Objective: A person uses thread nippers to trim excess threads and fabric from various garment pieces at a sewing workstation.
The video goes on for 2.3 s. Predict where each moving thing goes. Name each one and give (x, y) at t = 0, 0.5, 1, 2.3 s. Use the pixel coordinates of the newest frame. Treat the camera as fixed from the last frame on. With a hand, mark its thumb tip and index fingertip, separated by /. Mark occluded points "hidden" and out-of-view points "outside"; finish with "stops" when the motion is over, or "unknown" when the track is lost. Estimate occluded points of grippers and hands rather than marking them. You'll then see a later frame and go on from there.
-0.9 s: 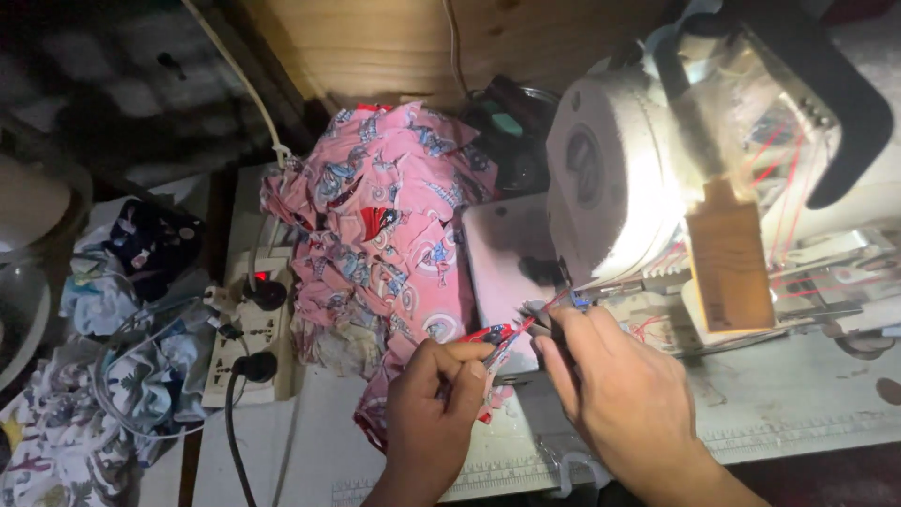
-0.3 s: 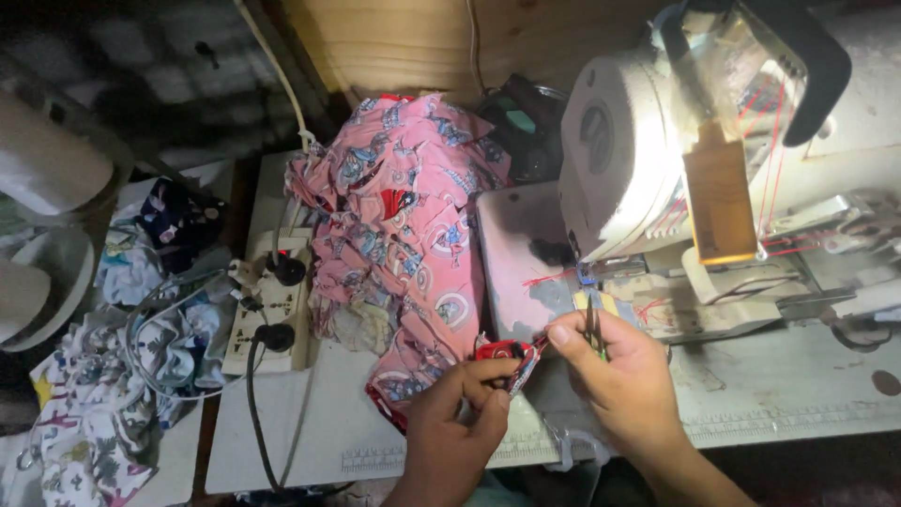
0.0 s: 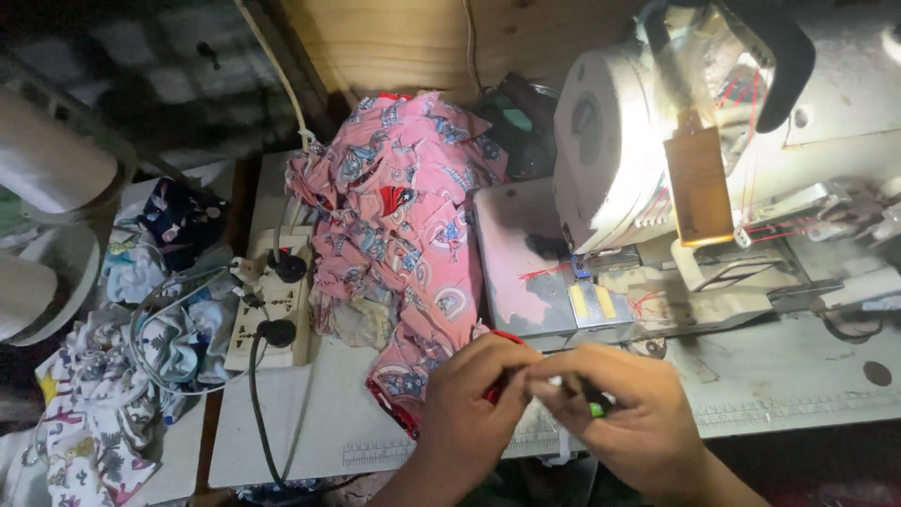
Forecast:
black and green thread nippers: (583, 392) (576, 369) (609, 390) (709, 378)
left hand: (540, 370)/(540, 365) (528, 368)/(528, 369) (528, 352)/(531, 355) (561, 473)/(536, 464)
right hand: (540, 387)/(540, 366) (556, 377)/(563, 346) (574, 371)/(570, 383) (689, 387)/(696, 356)

